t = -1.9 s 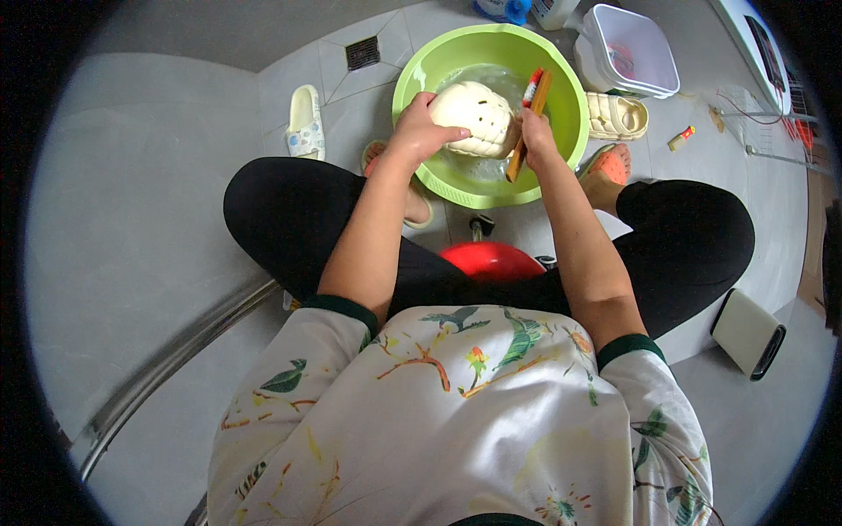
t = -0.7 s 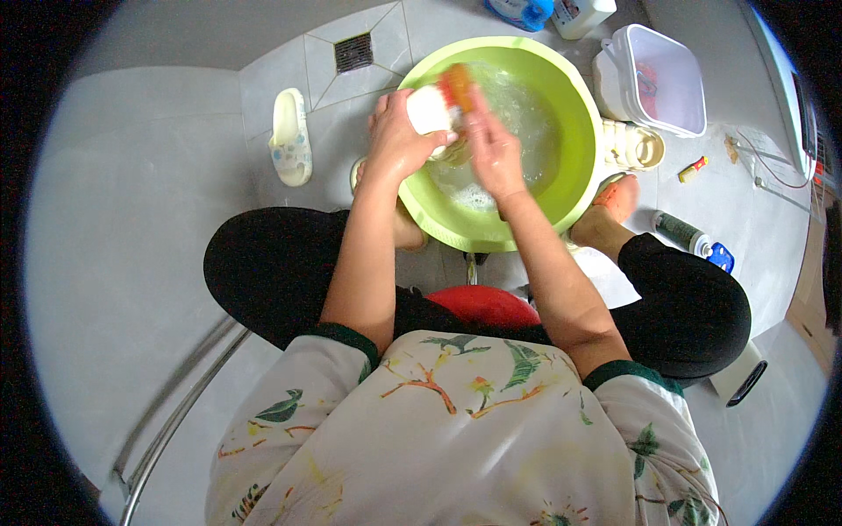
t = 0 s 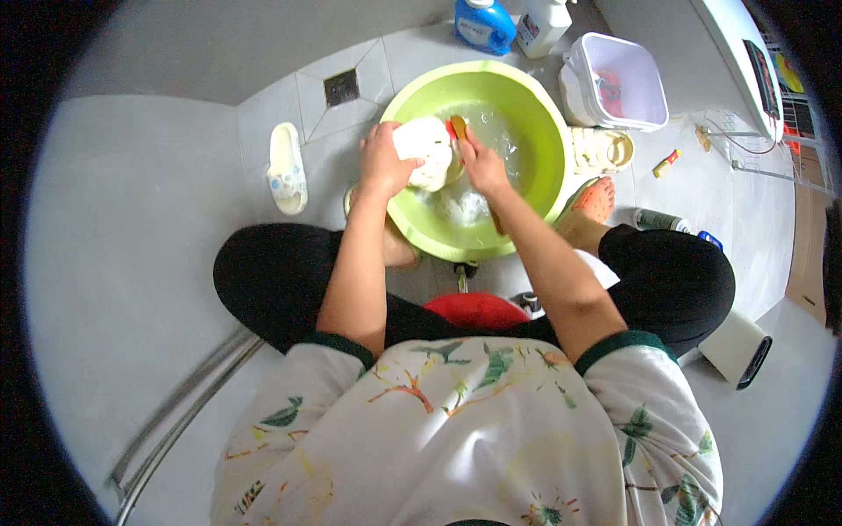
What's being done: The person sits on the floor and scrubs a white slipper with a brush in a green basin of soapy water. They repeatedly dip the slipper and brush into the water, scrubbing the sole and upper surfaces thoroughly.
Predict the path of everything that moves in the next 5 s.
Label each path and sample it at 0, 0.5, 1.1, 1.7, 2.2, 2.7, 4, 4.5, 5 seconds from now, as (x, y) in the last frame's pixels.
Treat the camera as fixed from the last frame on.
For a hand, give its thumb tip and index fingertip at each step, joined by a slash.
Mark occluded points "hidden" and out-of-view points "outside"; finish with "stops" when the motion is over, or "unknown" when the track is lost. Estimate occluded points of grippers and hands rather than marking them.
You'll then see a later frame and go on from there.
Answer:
cream white clog slipper: (429, 150) (425, 154) (415, 153) (413, 151) (429, 147) (425, 143) (438, 148) (440, 149) (447, 138)
wooden scrub brush with red bristles: (478, 168) (508, 163) (460, 162) (458, 165) (490, 184) (493, 186) (479, 174) (445, 184) (484, 219)
left hand: (418, 157)/(395, 123) (415, 164)/(394, 130) (412, 164)/(392, 136) (409, 165)/(392, 138) (409, 162)/(392, 132) (414, 147)/(387, 130) (416, 151)/(404, 153) stops
right hand: (456, 137)/(462, 121) (502, 137)/(512, 128) (453, 139)/(454, 128) (457, 139)/(454, 132) (474, 151)/(476, 144) (485, 152)/(489, 146) (460, 148)/(466, 129) (441, 169)/(446, 143) (475, 187)/(483, 183)

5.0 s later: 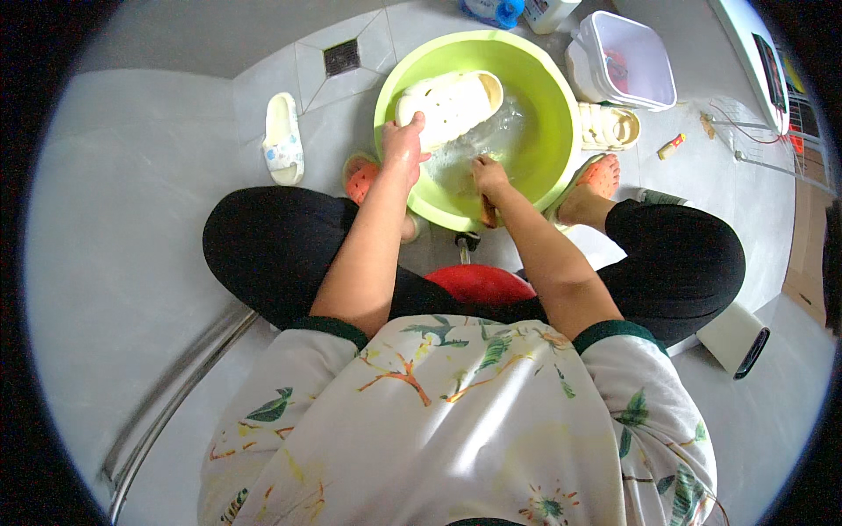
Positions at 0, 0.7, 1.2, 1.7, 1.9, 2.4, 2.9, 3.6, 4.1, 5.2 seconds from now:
wooden scrub brush with red bristles: (485, 192) (454, 168) (474, 129) (466, 178) (481, 136) (504, 150) (495, 179) (483, 156) (469, 178) (492, 146)
left hand: (419, 113)/(407, 121) (425, 122)/(401, 128) (441, 124)/(421, 127) (436, 129)/(416, 128) (443, 129)/(422, 128) (435, 129)/(419, 131) (427, 120)/(428, 125) (430, 116)/(437, 121) (412, 117)/(426, 118) (444, 149)/(413, 145)
right hand: (477, 159)/(485, 156) (434, 143)/(439, 114) (447, 106)/(459, 86) (442, 145)/(452, 117) (458, 114)/(471, 94) (506, 116)/(518, 105) (492, 152)/(502, 149) (473, 134)/(484, 110) (457, 153)/(466, 126) (483, 122)/(494, 102)

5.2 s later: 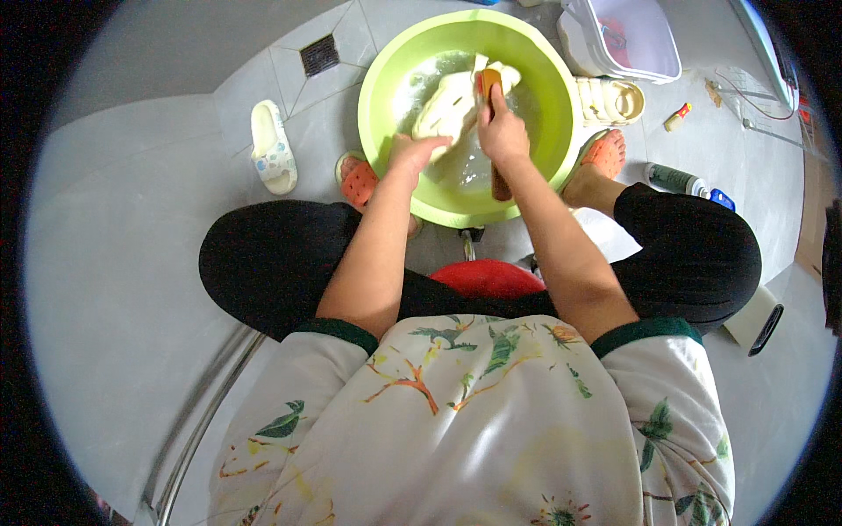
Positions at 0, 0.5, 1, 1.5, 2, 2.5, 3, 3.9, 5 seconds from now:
cream white clog slipper: (460, 105) (494, 114) (474, 107) (457, 116) (480, 139) (496, 150) (481, 112) (468, 131) (462, 131)
wooden scrub brush with red bristles: (496, 134) (512, 168) (491, 175) (495, 153) (507, 96) (542, 108) (534, 92) (518, 133) (474, 196)
left hand: (445, 139)/(413, 135) (490, 136)/(483, 90) (462, 101)/(460, 96) (457, 113)/(452, 98) (481, 117)/(493, 105) (493, 130)/(495, 119) (478, 120)/(472, 100) (470, 193)/(479, 157) (430, 137)/(421, 112)
right hand: (485, 109)/(496, 86) (513, 140)/(524, 138) (473, 152)/(485, 124) (477, 152)/(483, 118) (492, 86)/(500, 53) (527, 77)/(542, 50) (522, 45)/(523, 35) (477, 138)/(518, 69) (457, 173)/(475, 135)

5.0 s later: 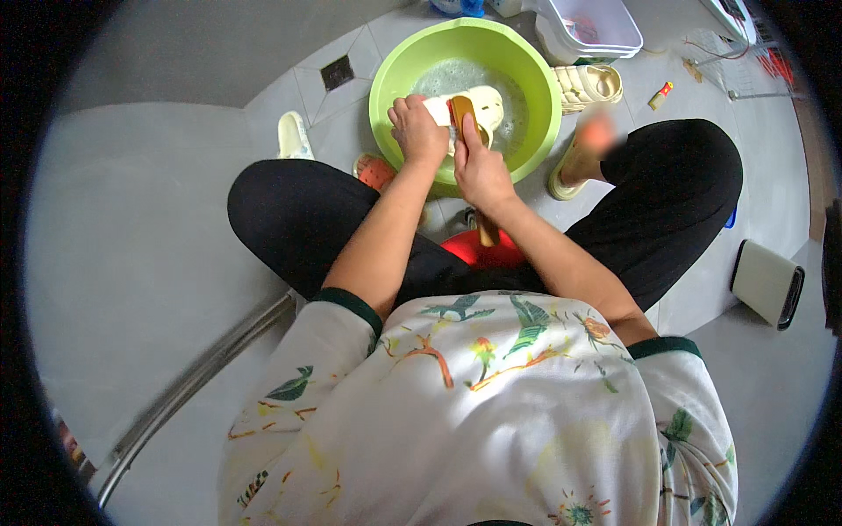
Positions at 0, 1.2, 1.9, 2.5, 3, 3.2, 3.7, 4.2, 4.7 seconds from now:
cream white clog slipper: (460, 116) (476, 137) (469, 143) (473, 140) (473, 131) (479, 132) (460, 125) (470, 128) (468, 122)
wooden scrub brush with red bristles: (475, 168) (477, 143) (486, 120) (508, 107) (484, 136) (488, 143) (487, 150) (492, 170) (481, 173)
left hand: (434, 122)/(424, 102) (442, 135)/(433, 113) (441, 135)/(439, 116) (433, 135)/(429, 116) (441, 123)/(434, 105) (445, 131)/(437, 112) (457, 145)/(430, 124) (467, 154)/(441, 136) (462, 158)/(439, 146)
right hand: (457, 147)/(471, 117) (456, 118)/(464, 101) (466, 96)/(472, 80) (487, 89)/(490, 86) (462, 115)/(467, 98) (467, 123)/(471, 104) (469, 128)/(476, 109) (474, 150)/(477, 127) (460, 159)/(464, 135)

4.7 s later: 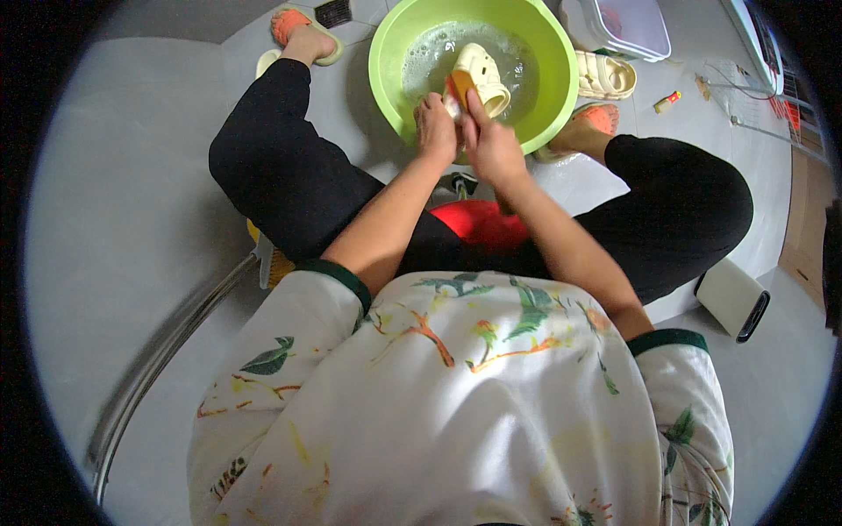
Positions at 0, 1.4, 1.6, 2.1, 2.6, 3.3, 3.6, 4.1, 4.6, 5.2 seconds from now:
cream white clog slipper: (474, 84) (476, 82) (480, 74) (460, 57) (457, 60) (466, 65) (459, 68) (465, 66) (460, 62) (476, 54)
wooden scrub brush with red bristles: (483, 139) (502, 119) (482, 117) (524, 127) (504, 131) (500, 74) (493, 82) (502, 60) (504, 122) (506, 117)
left hand: (460, 120)/(438, 103) (468, 129)/(446, 99) (461, 104)/(444, 100) (461, 103)/(426, 83) (457, 101)/(424, 86) (466, 113)/(443, 88) (460, 115)/(443, 90) (457, 114)/(434, 86) (452, 106)/(421, 89) (449, 93)/(434, 69)
right hand: (464, 121)/(471, 97) (484, 96)/(491, 71) (462, 107)/(468, 80) (515, 101)/(525, 100) (492, 106)/(504, 87) (486, 49)/(493, 35) (475, 60)/(484, 44) (484, 38)/(489, 22) (499, 94)/(511, 86) (506, 92)/(510, 79)

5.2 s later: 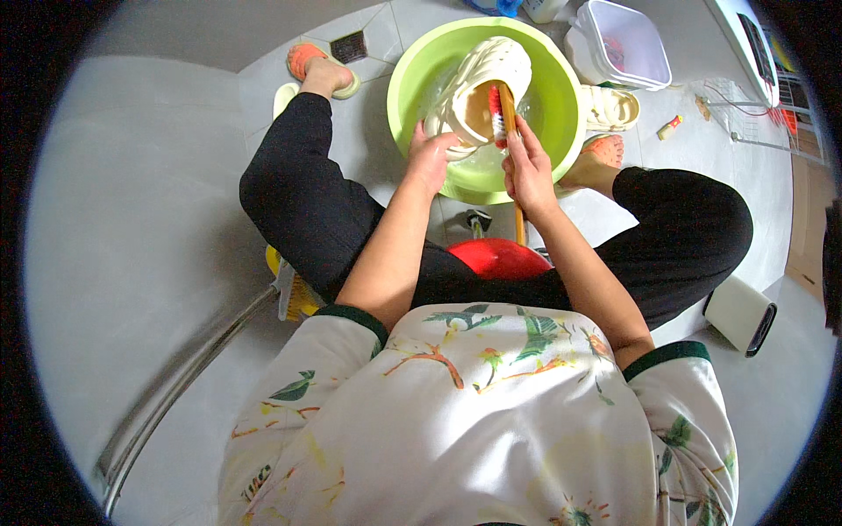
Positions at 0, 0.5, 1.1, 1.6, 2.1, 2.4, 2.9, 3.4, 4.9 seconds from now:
cream white clog slipper: (482, 95) (468, 96) (460, 136) (484, 126) (465, 112) (475, 110) (474, 110) (473, 101) (475, 108)
wooden scrub brush with red bristles: (513, 158) (532, 181) (506, 155) (534, 158) (484, 162) (489, 150) (506, 182) (497, 176) (499, 187)
left hand: (458, 136)/(442, 111) (459, 137)/(424, 112) (469, 141)/(448, 138) (458, 117)/(484, 117) (435, 109)/(464, 109) (450, 113)/(476, 113) (450, 113)/(470, 116) (452, 110)/(470, 114) (460, 121)/(470, 124)
right hand: (512, 134)/(515, 119) (525, 154)/(542, 140) (478, 150)/(509, 112) (522, 136)/(547, 117) (465, 147)/(468, 122) (471, 137)/(474, 111) (484, 166)/(487, 137) (478, 157)/(482, 127) (484, 158)/(491, 130)

